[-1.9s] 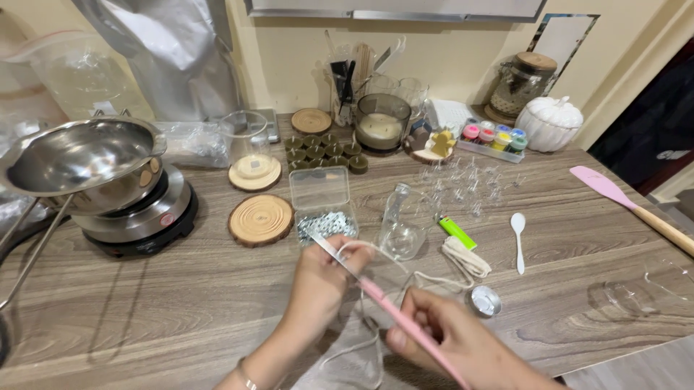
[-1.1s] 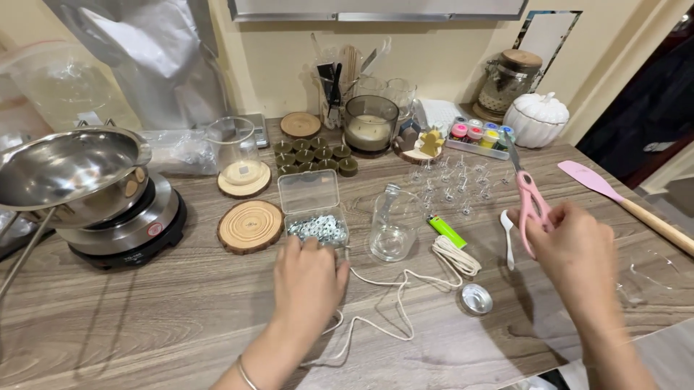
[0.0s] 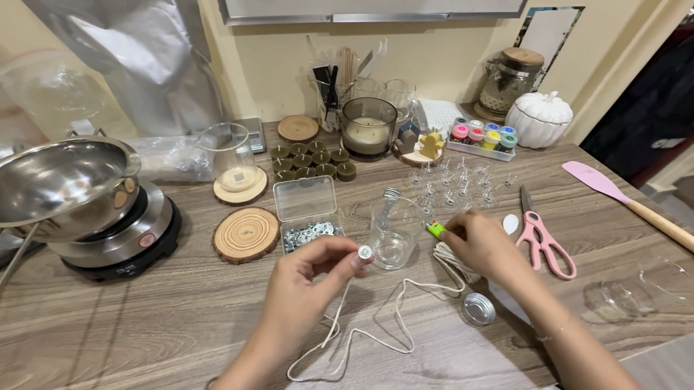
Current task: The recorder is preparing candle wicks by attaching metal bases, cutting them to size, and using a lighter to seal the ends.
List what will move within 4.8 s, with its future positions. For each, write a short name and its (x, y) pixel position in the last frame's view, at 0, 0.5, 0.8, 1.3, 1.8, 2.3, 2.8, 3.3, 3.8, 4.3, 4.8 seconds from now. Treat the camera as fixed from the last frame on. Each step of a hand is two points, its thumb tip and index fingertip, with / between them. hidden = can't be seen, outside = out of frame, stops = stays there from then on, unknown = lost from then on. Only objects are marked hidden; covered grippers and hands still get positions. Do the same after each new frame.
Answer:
green lighter: (440, 233) (467, 204) (364, 247) (344, 250) (346, 256) (345, 255) (345, 256) (345, 257) (344, 258) (383, 202) (400, 196)
short wick with metal base: (350, 281) (325, 270) (311, 269) (318, 279) (323, 283) (323, 284) (322, 285) (322, 285) (322, 286) (321, 285) (334, 275)
left hand: (356, 261)/(363, 255) (330, 244)/(332, 235) (307, 237)/(309, 227) (317, 246)/(316, 237) (324, 250)/(321, 244) (324, 249)/(323, 244) (324, 248)/(321, 244) (324, 249)/(323, 245) (323, 250)/(322, 246) (322, 260)/(326, 255) (329, 277)/(326, 264)
right hand: (440, 236)/(449, 232) (477, 205)/(482, 180) (386, 219)/(368, 216) (361, 222)/(368, 265) (360, 227)/(361, 267) (361, 229)/(359, 267) (359, 230)/(359, 268) (361, 229)/(358, 268) (360, 230)/(357, 269) (420, 202)/(394, 210) (442, 228)/(422, 212)

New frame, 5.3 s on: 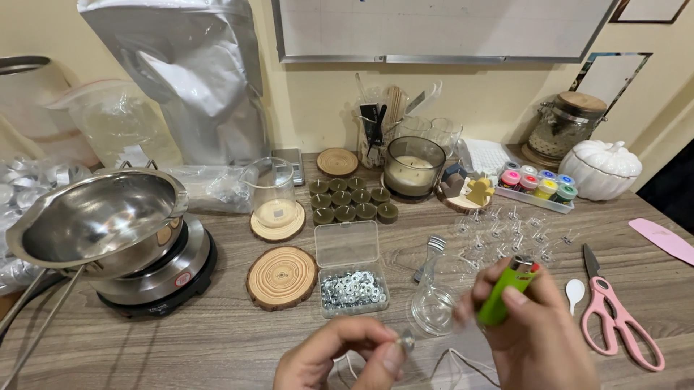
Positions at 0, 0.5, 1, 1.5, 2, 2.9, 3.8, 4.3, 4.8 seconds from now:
green lighter: (506, 291) (452, 356) (445, 357) (439, 361) (437, 364) (484, 369) (488, 380) (495, 383) outside
short wick with metal base: (399, 348) (386, 334) (388, 335) (383, 331) (381, 326) (415, 346) (420, 349) (367, 361) (336, 382)
left hand: (398, 352)/(392, 341) (385, 343)/(377, 332) (390, 348)/(381, 334) (382, 343)/(375, 332) (379, 338)/(373, 320) (399, 347)/(406, 338) (401, 348)/(410, 344) (375, 317)/(380, 308) (379, 316)/(391, 323)
right hand: (515, 298)/(489, 283) (441, 378)/(466, 348) (429, 370)/(458, 344) (430, 377)/(456, 350) (422, 377)/(455, 350) (422, 371)/(417, 335) (426, 368)/(426, 332) (431, 368)/(433, 319) outside/(375, 367)

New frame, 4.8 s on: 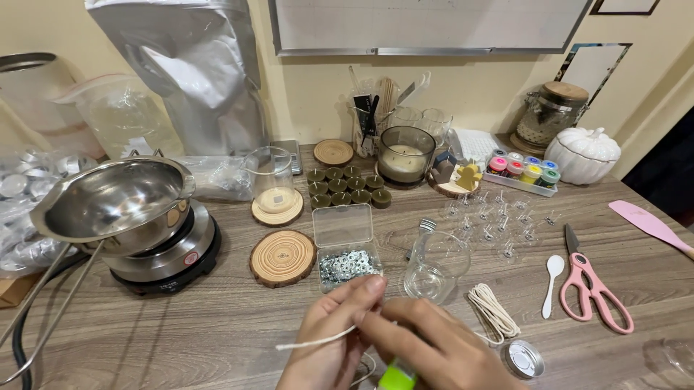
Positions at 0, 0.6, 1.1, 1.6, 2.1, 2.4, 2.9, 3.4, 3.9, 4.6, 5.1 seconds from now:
green lighter: (397, 378) (460, 303) (440, 277) (432, 254) (418, 231) (415, 220) (433, 197) (511, 171) (475, 231) (475, 221) (474, 223)
short wick with metal base: (331, 338) (380, 274) (370, 278) (388, 263) (381, 235) (374, 233) (382, 231) (460, 220) (442, 258) (436, 262) (427, 261)
left hand: (370, 282)/(382, 290) (375, 291)/(383, 308) (386, 305)/(386, 283) (379, 307)/(379, 291) (369, 294)/(365, 284) (362, 286)/(357, 283) (371, 280)/(365, 277) (389, 249)/(376, 225) (389, 264)/(377, 242) (382, 267)/(365, 236) (379, 272)/(361, 237)
right hand: (393, 360)/(365, 321) (418, 284)/(417, 266) (395, 278)/(393, 268) (393, 258)/(389, 254) (382, 232)/(377, 240) (380, 218)/(375, 220) (397, 195)/(391, 197) (471, 172)/(467, 173) (446, 232)/(446, 225) (448, 223)/(444, 222) (446, 224)/(443, 227)

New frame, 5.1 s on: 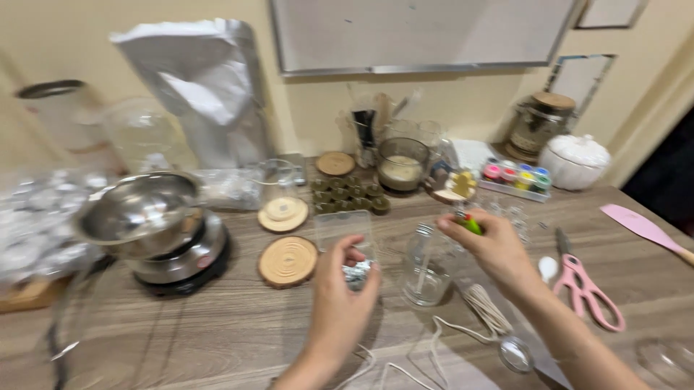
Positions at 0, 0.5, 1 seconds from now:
green lighter: (470, 223) (465, 212) (464, 206)
left hand: (378, 269)/(361, 236) (349, 252)/(332, 226) (351, 255)/(337, 232)
right hand: (443, 225)/(440, 227) (438, 213)/(439, 211) (442, 203)/(444, 194)

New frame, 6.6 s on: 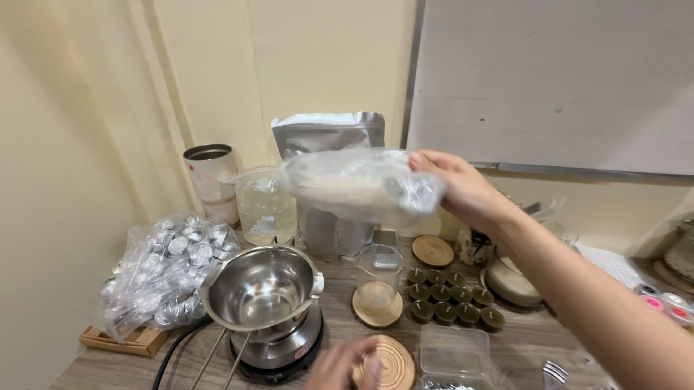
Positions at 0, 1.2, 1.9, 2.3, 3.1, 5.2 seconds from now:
clear plastic bag of wicks: (358, 184) (386, 352) (386, 339) (400, 340) (402, 366) (325, 254)
left hand: (376, 360)/(372, 338) (357, 370)/(402, 334) (353, 365)/(396, 323) (395, 384)/(387, 339) (393, 389)/(388, 376) unknown
right hand: (415, 158)/(394, 167) outside outside outside outside (401, 211)/(396, 205)

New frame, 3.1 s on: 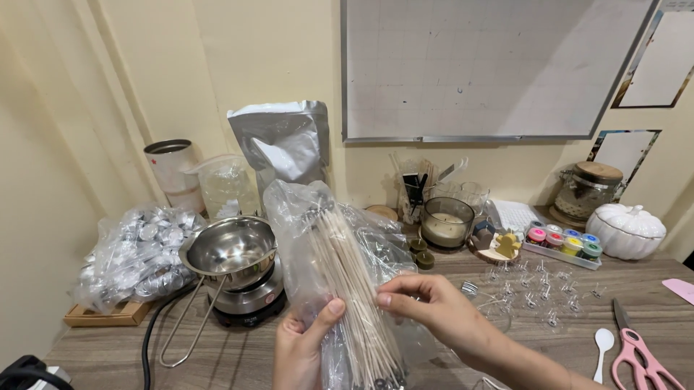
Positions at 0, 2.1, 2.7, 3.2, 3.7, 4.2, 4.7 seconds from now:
short wick with metal base: (467, 309) (467, 309) (477, 298) (407, 299) (383, 326) (387, 336) (449, 367)
clear plastic bag of wicks: (345, 290) (285, 226) stops
right hand: (383, 300)/(375, 302) (339, 175)/(335, 170) (494, 290)/(508, 289) (449, 299)/(449, 293) (412, 308)/(416, 307) (416, 301)/(416, 298) (481, 322)/(478, 321)

